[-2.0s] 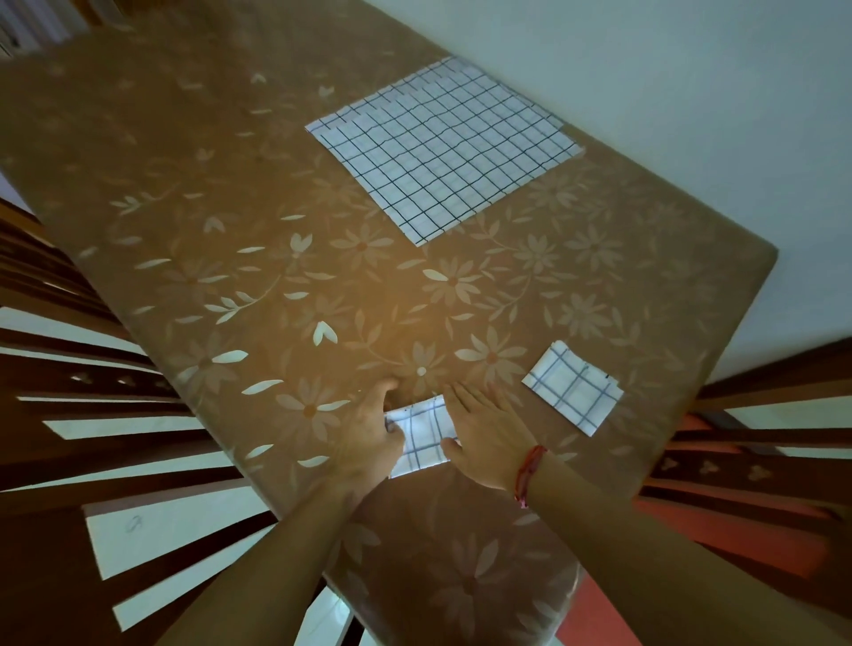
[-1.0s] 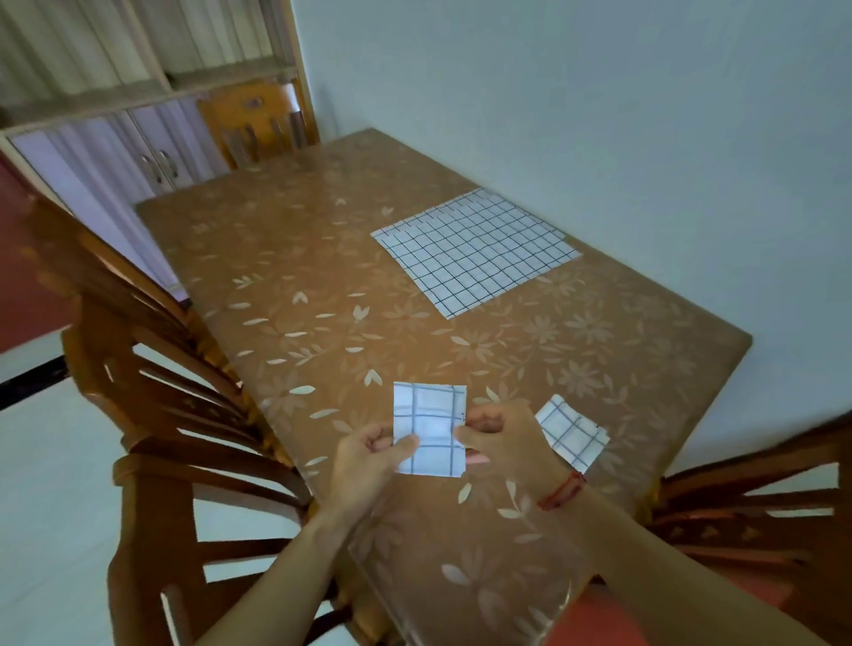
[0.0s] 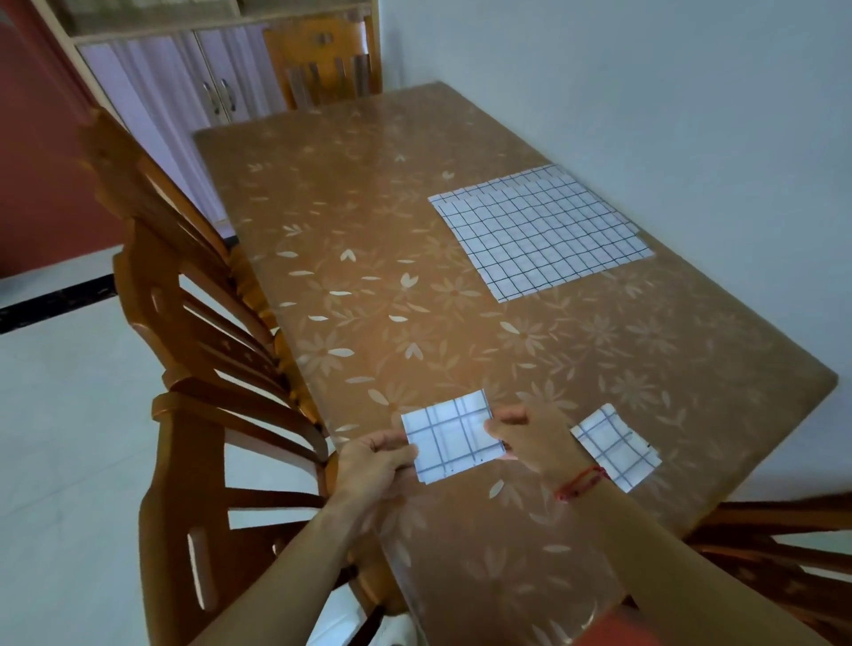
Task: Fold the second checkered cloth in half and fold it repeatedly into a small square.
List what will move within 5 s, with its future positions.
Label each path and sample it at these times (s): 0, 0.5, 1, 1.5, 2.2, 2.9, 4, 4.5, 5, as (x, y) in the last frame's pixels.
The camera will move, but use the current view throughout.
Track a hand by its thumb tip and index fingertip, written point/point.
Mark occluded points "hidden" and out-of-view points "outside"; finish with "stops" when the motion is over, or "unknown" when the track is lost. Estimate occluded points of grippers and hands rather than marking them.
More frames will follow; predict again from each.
white checkered cloth: (453, 436) (445, 418) (437, 392) (428, 385) (418, 388) (411, 392) (425, 384) stops
left hand: (418, 449)/(418, 440) (417, 434)/(408, 423) (408, 406)/(407, 398) (399, 399)/(399, 388) (388, 390)/(388, 382) (403, 413)/(394, 384) (424, 401)/(420, 374) (405, 428)/(395, 396) (375, 391)/(383, 381)
right hand: (488, 424)/(495, 440) (472, 406)/(472, 406) (465, 384)/(456, 377) (458, 378)/(445, 376) (450, 376)/(447, 373) (419, 403)/(414, 369) (431, 402)/(424, 373) (431, 407)/(424, 375) (456, 350)/(447, 363)

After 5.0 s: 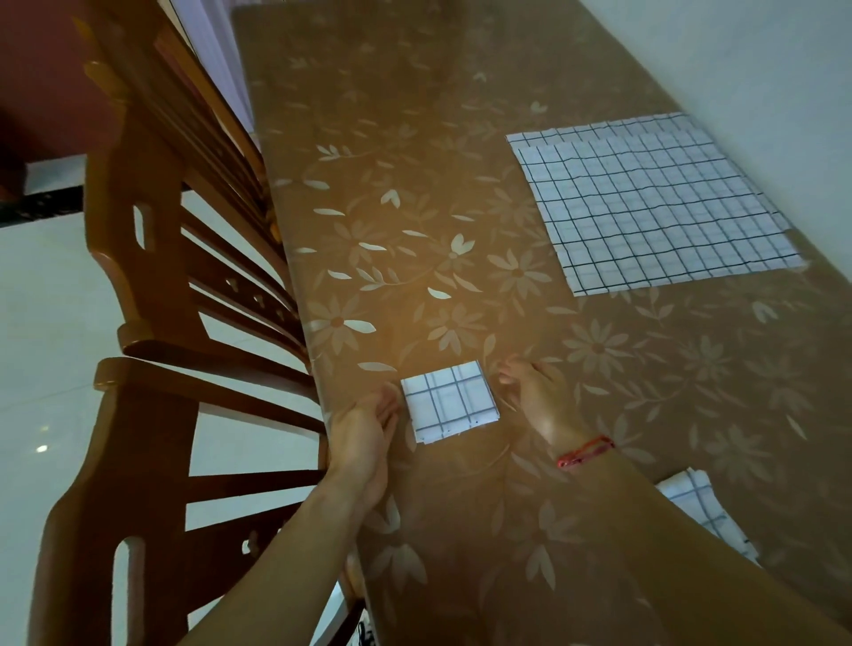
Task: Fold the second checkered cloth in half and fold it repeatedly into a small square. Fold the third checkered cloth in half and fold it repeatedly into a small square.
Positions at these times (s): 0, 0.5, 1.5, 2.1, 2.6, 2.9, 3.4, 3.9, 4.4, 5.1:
left hand: (390, 397)/(403, 385) (394, 407)/(406, 394) (394, 393)/(415, 394) (392, 428)/(370, 369) (297, 536)/(244, 398) outside outside outside outside outside
right hand: (506, 358)/(490, 373) (495, 363)/(479, 369) (499, 359)/(489, 382) (522, 397)/(524, 368) (468, 492)/(494, 375) (239, 556)/(283, 391) outside outside outside (247, 28)/(314, 2)

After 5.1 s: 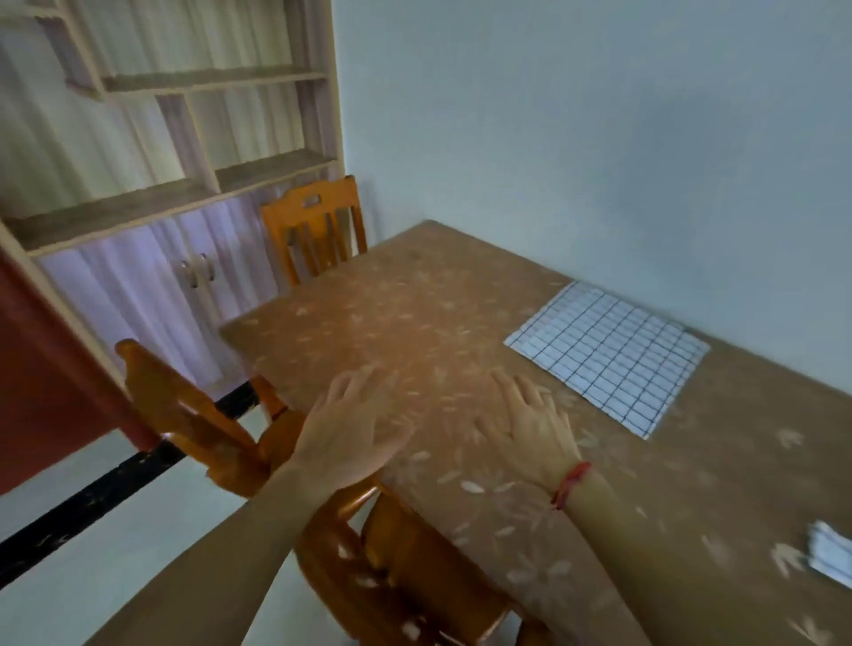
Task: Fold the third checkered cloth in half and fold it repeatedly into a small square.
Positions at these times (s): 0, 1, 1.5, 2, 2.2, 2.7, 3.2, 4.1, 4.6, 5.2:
white checkered cloth: (614, 357) (614, 357) (614, 357) (614, 357) (599, 357) (583, 372) (561, 385) (480, 425) (485, 431) (489, 431)
left hand: (414, 421)/(395, 369) (497, 371)/(502, 343) (541, 374)/(542, 352) (549, 383)/(549, 361) (549, 383)/(544, 365) (508, 386)/(522, 372) (468, 387)/(477, 384) (412, 372)/(407, 375) (451, 356)/(462, 341) (441, 455)/(457, 436)
right hand: (477, 411)/(494, 369) (551, 394)/(589, 375) (568, 395)/(593, 380) (577, 400)/(596, 391) (577, 402)/(595, 399) (577, 421)/(587, 411) (572, 442)/(571, 430) (519, 469)/(527, 476) (542, 455)/(546, 457) (549, 440)/(564, 443)

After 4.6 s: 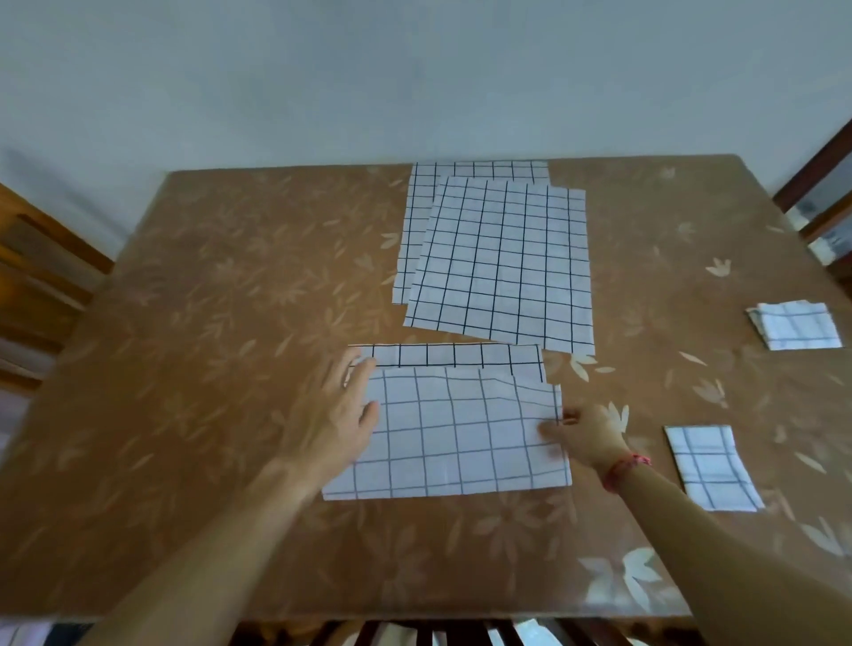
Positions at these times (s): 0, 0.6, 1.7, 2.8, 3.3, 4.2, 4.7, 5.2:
white checkered cloth: (449, 424) (444, 410) (426, 418) (432, 419) (433, 415) (455, 420) (459, 467) (464, 492)
left hand: (367, 401)/(368, 366) (436, 525)/(435, 477) (353, 506)/(338, 463) (400, 497)/(394, 461) (419, 500)/(418, 464) (424, 503)/(417, 456) (400, 534)/(419, 473) (383, 538)/(408, 486)
right hand: (539, 429)/(543, 426) (533, 402)/(546, 391) (390, 520)/(391, 465) (514, 502)/(524, 470) (539, 403)/(542, 410) (538, 421)/(546, 428) (500, 522)/(497, 514) (551, 522)/(551, 473)

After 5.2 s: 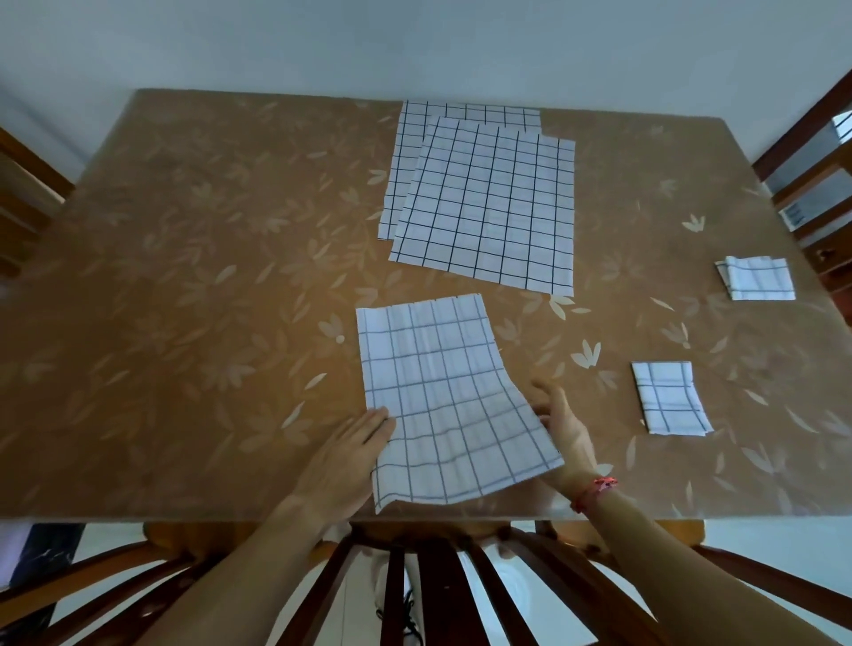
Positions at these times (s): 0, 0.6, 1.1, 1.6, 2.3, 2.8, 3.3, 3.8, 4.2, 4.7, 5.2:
white checkered cloth: (446, 401) (439, 385) (435, 362) (438, 361) stops
left hand: (365, 448)/(391, 401) (361, 426)/(373, 416) (379, 402)/(372, 375) (379, 396)/(372, 370) (377, 401)/(375, 367) (421, 431)/(425, 399) (395, 442)/(389, 407) (388, 445)/(386, 408) (390, 440)/(390, 403) (428, 413)/(429, 387) (423, 416)/(426, 390)
right hand: (523, 436)/(527, 392) (520, 425)/(512, 425) (492, 374)/(496, 374) (498, 369)/(509, 357) (507, 367)/(507, 345) (437, 413)/(442, 384) (434, 444)/(440, 409) (430, 453)/(447, 408) (479, 440)/(500, 400) (505, 366)/(504, 373) (500, 334)/(506, 354)

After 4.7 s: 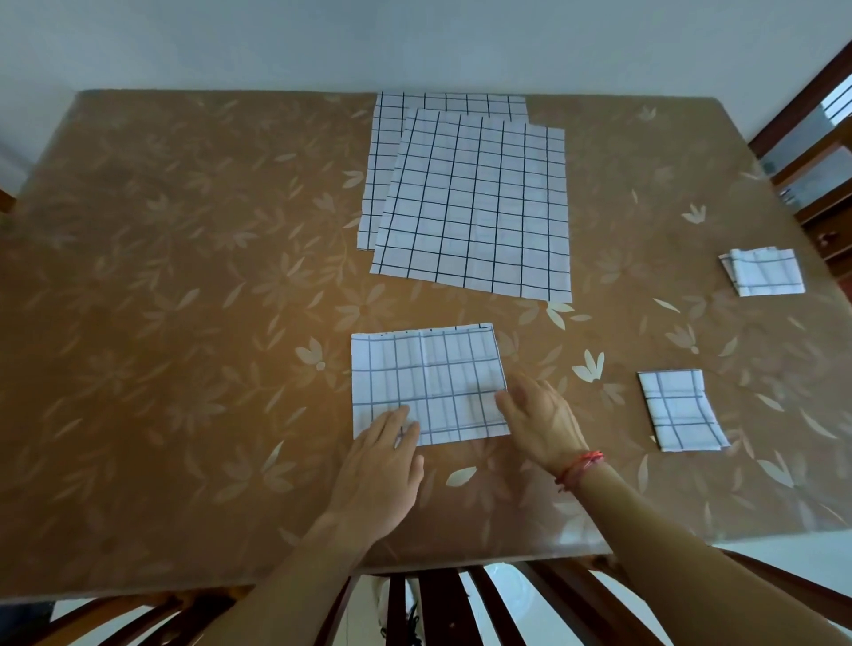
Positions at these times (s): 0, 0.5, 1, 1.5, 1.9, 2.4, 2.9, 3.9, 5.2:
white checkered cloth: (429, 384) (431, 384) (433, 381) (455, 391) (454, 401) (438, 426) (432, 425) (431, 400) (420, 398)
left hand: (420, 450)/(420, 418) (415, 451)/(417, 421) (417, 456)/(418, 418) (429, 469)/(423, 420) (426, 464)/(425, 423) (384, 476)/(410, 430) (374, 484)/(381, 457) (377, 429)/(372, 386) (381, 422)/(369, 372)
right hand: (503, 392)/(501, 398) (494, 354)/(503, 376) (483, 366)/(482, 367) (510, 404)/(510, 401) (487, 435)/(489, 433) (489, 466)/(499, 426) (488, 463)/(486, 451) (479, 397)/(486, 391) (443, 413)/(457, 360)

